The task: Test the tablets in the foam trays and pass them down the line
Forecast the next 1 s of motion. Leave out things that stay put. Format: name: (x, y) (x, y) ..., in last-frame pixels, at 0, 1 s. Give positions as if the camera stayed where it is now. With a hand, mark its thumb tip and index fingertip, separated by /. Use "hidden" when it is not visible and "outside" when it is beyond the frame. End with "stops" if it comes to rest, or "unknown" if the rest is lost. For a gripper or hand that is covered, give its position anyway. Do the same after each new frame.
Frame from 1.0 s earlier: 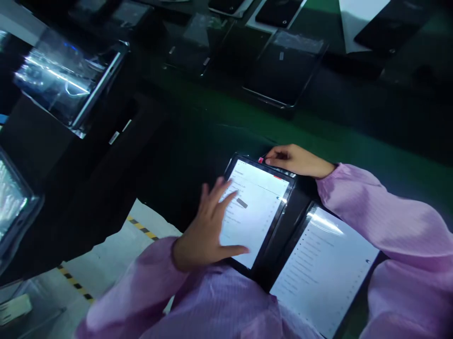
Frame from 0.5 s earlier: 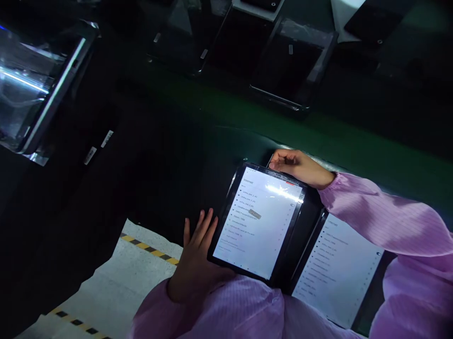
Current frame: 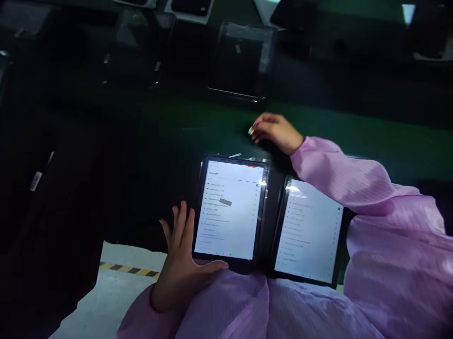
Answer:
left hand: (228, 260)/(193, 209) (288, 276)/(285, 230)
right hand: (254, 128)/(258, 126) (317, 179)/(319, 176)

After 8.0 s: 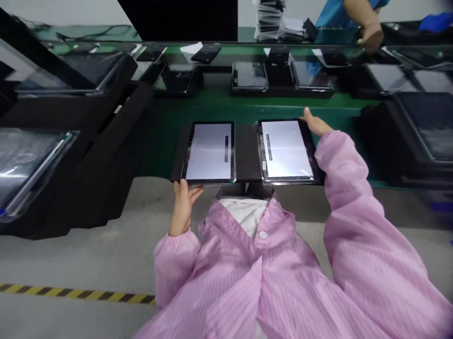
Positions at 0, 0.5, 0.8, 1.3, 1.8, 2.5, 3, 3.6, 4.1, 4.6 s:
black tablet with lit screen: (211, 152) (208, 152) (179, 118) (231, 154) (231, 144) (231, 144) (231, 144) (225, 147) (217, 119) (225, 124)
black foam tray: (246, 153) (246, 151) (255, 146) stops
left hand: (179, 180)/(183, 178) (190, 178)/(173, 178) (138, 121)/(106, 102) (245, 124)/(246, 124) (240, 108)/(244, 101) (229, 130)/(232, 124) (236, 136)/(239, 130) (211, 113)/(222, 119) (213, 102)/(222, 106) (220, 102)/(229, 107)

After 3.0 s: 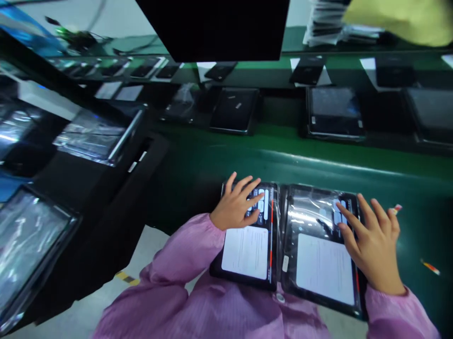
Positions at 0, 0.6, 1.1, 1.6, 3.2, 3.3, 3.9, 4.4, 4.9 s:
black tablet with lit screen: (247, 235) (243, 232) (241, 224) (243, 228) (263, 237) (263, 237) (260, 237) (186, 217) (186, 217)
black tablet with wrinkled film: (322, 247) (322, 247) (322, 247) (322, 247) (322, 247) (322, 247) (322, 247) (322, 247) (284, 214)
small red and white test card: (398, 208) (398, 208) (398, 208) (398, 208) hidden (280, 204) (223, 182) (196, 172) (196, 172)
small orange test card: (430, 267) (430, 267) (430, 267) (430, 267) (430, 267) (430, 267) (430, 267) (430, 267) (357, 221)
left hand: (258, 209)/(263, 196) (231, 170)/(244, 172) (233, 173)/(244, 181) (243, 171)/(254, 182) (241, 172)/(232, 173) (241, 170)/(231, 173) (238, 167)/(228, 170) (232, 146)/(232, 149) (288, 166)/(289, 171)
right hand: (339, 222)/(336, 201) (336, 216)/(329, 199) (295, 191)/(278, 166) (410, 203)/(404, 201) unknown

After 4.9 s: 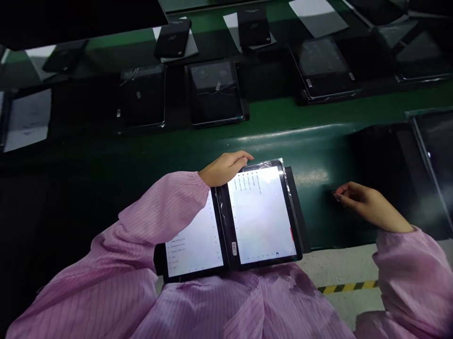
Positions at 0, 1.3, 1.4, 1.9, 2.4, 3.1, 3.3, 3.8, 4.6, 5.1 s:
black tablet with wrinkled film: (260, 214) (245, 229) (243, 229) (229, 230) (211, 235) (194, 238) (194, 236) (187, 232) (174, 225) (174, 225)
small red and white test card: (165, 186) (165, 186) (165, 186) (165, 186) (165, 186) (165, 186) (165, 186) (165, 186) (180, 175) (175, 176)
small orange test card: (336, 195) (230, 149) (239, 145) (199, 175) (179, 185) (174, 190) (176, 189) (172, 179) hidden hidden
left hand: (248, 157)/(254, 161) (213, 179)/(220, 186) (215, 182)/(213, 187) (198, 176)/(190, 180) (156, 174)/(156, 182) (135, 179)/(133, 185) (140, 177)/(137, 183) (135, 170)/(138, 172) (108, 288)/(79, 253) (110, 284)/(81, 251)
right hand: (330, 195)/(337, 196) (240, 148)/(242, 149) (240, 147)/(243, 146) (190, 167)/(203, 171) (155, 180)/(173, 183) (140, 189)/(152, 194) (141, 189)/(155, 193) (120, 180)/(155, 177) (71, 196)/(101, 189) (74, 194)/(99, 188)

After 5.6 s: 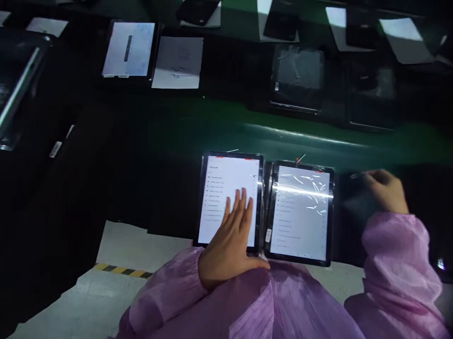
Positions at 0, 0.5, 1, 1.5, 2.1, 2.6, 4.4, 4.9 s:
black tablet with lit screen: (229, 202) (229, 202) (229, 202) (229, 202) (229, 202) (229, 202) hidden (229, 45)
black tablet with wrinkled film: (301, 213) (301, 213) (301, 213) (301, 213) (301, 213) (301, 213) hidden (284, 64)
black foam tray: (265, 207) (265, 207) (265, 207) (265, 207) (265, 207) (265, 207) hidden (256, 62)
black foam tray: (191, 66) (191, 66) (191, 66) (191, 66) (191, 66) hidden (289, 213) (276, 203)
black tablet with white stickers: (130, 50) (130, 50) (130, 50) (130, 50) (130, 50) hidden (137, 78) (137, 118)
white paper with handwriting: (178, 63) (178, 63) (178, 63) (178, 63) (178, 63) hidden (233, 177) (228, 181)
small orange test card: (298, 161) (298, 158) (297, 160) (298, 160) (306, 148) (375, 188) stops
left hand: (269, 270)/(251, 199) (292, 261)/(284, 208) (290, 264)/(274, 207) (295, 268)/(276, 207) (256, 160)/(239, 134) unknown
right hand: (355, 171)/(365, 172) (302, 162)/(301, 163) (300, 164)/(300, 165) (303, 165)/(298, 164) (315, 141)/(315, 147) (363, 208)/(397, 197) unknown

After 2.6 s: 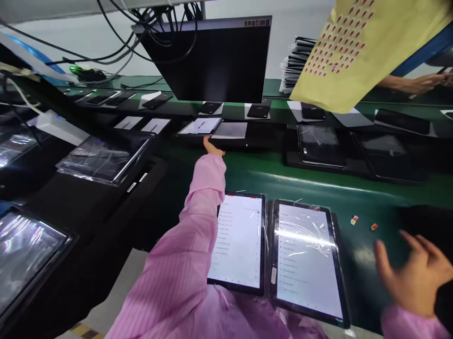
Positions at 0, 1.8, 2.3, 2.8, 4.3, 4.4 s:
black tablet with lit screen: (236, 241) hidden (239, 134) (248, 139) stops
black tablet with wrinkled film: (308, 261) hidden (271, 138) (285, 142) stops
black foam tray: (269, 250) hidden (254, 139) (266, 142) stops
black foam tray: hidden (282, 234) (271, 229) (308, 261) (300, 254) (300, 254)
black tablet with white stickers: hidden (192, 149) (182, 168) (233, 217) (237, 223) (240, 230)
white paper with handwriting: hidden (241, 205) (235, 210) (288, 252) (285, 256) (285, 256)

